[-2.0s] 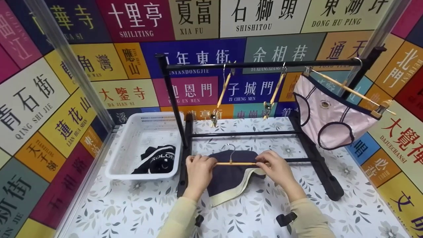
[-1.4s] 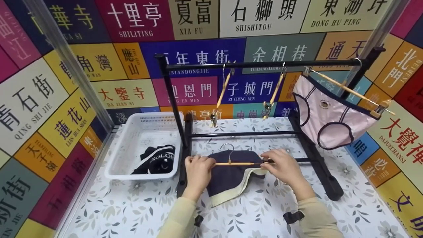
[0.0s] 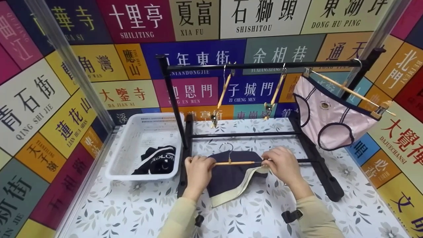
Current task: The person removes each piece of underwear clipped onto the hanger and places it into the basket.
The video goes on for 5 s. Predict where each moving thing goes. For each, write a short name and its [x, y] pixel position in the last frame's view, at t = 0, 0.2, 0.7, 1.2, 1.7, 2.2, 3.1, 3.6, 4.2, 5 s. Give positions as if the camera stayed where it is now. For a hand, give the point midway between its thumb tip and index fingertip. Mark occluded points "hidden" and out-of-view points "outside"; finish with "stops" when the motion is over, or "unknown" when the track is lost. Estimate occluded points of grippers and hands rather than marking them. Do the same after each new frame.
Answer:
wooden clip hanger: [230, 163] [230, 161] [229, 159] [229, 160] [231, 161] [232, 162] [234, 164] [236, 165] [243, 165] [262, 163]
left hand: [219, 159] [218, 157] [218, 156] [218, 157] [219, 158] [220, 158] [223, 160] [223, 161] [228, 159] [237, 166]
right hand: [266, 157] [265, 155] [265, 153] [264, 153] [261, 153] [255, 156] [255, 160] [256, 162] [264, 162] [281, 166]

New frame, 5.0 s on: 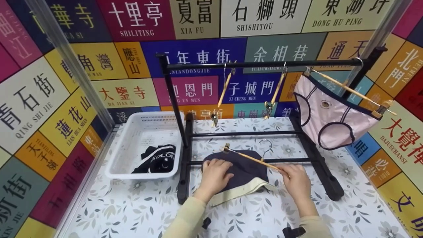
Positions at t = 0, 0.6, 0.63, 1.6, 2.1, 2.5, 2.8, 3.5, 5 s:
navy underwear with cream waistband: [237, 176] [239, 175] [239, 175] [238, 172] [238, 172] [238, 172] [239, 172] [240, 173] [229, 172]
wooden clip hanger: [262, 162] [267, 164] [267, 164] [267, 165] [267, 165] [267, 165] [267, 166] [267, 165] [272, 165]
left hand: [237, 165] [241, 170] [241, 171] [240, 180] [240, 181] [240, 183] [240, 183] [239, 184] [219, 157]
right hand: [281, 165] [286, 168] [286, 169] [286, 170] [286, 170] [286, 170] [286, 170] [286, 170] [292, 169]

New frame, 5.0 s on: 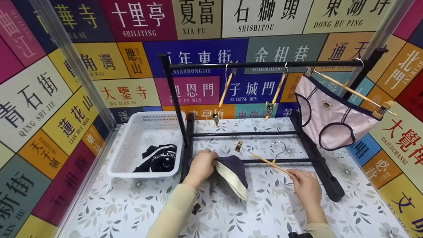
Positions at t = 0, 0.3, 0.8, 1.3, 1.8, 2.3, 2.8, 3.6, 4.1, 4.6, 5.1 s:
navy underwear with cream waistband: [229, 172] [222, 168] [203, 156] [177, 145] [156, 141] [157, 152] stops
wooden clip hanger: [273, 165] [274, 164] [276, 164] [278, 163] [282, 162] [285, 161] [290, 154] [297, 142] [299, 138] [306, 132] [316, 122]
left hand: [219, 157] [211, 149] [192, 135] [166, 124] [144, 123] [143, 134] [149, 147] [151, 151] [151, 151] [157, 150] [169, 152]
right hand: [292, 169] [294, 169] [295, 168] [298, 168] [303, 166] [305, 166] [311, 159] [320, 146] [323, 142] [330, 136] [339, 126]

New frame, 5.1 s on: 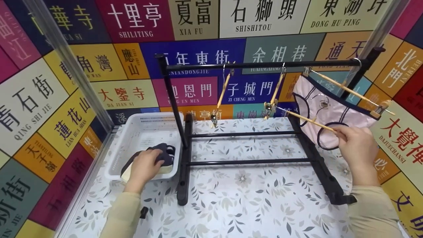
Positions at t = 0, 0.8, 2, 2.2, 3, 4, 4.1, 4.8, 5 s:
navy underwear with cream waistband: [157, 156] [148, 161] stops
wooden clip hanger: [314, 122] [324, 107] [333, 85] [329, 85] [321, 90] [323, 88] [324, 88] [329, 93] [329, 93]
left hand: [167, 153] [185, 160] [210, 168] [215, 169] [225, 169] [239, 157] [240, 156] [242, 149] [242, 147]
right hand: [338, 126] [352, 111] [363, 91] [358, 91] [346, 96] [347, 99] [352, 96] [369, 94] [367, 95]

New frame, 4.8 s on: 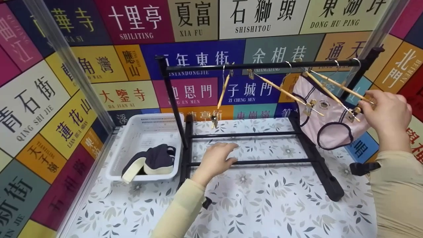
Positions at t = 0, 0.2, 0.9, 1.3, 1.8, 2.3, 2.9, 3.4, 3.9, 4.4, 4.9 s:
pink underwear with dark trim: [329, 115] [328, 115] [331, 116] [333, 114] [334, 120] [330, 135] [315, 145] [302, 149] [288, 154] [273, 158] [266, 158]
wooden clip hanger: [345, 89] [345, 89] [347, 90] [351, 85] [355, 91] [346, 112] [324, 127] [308, 139] [290, 146] [277, 152] [271, 152]
left hand: [242, 149] [242, 148] [249, 147] [257, 151] [261, 156] [258, 159] [251, 155] [245, 148] [244, 143] [243, 141] [238, 143]
right hand: [369, 94] [367, 95] [373, 101] [379, 98] [388, 107] [375, 129] [350, 142] [335, 148] [319, 150] [307, 153] [300, 151]

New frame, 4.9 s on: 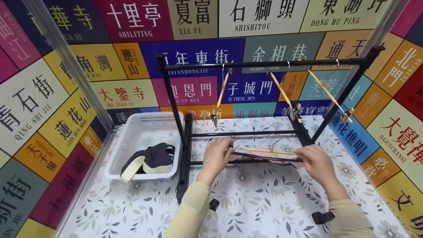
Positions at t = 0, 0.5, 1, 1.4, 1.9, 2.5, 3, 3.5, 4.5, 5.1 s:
pink underwear with dark trim: [266, 157] [254, 156] [244, 157] [241, 157] [237, 161] [234, 162] [234, 162] [234, 162] [230, 170] [229, 170]
wooden clip hanger: [271, 151] [259, 148] [248, 148] [242, 151] [239, 156] [238, 162] [238, 165] stops
left hand: [238, 142] [226, 141] [215, 141] [210, 145] [208, 151] [207, 156] stops
right hand: [299, 150] [287, 146] [275, 146] [270, 148] [265, 153] [264, 158] [264, 161] stops

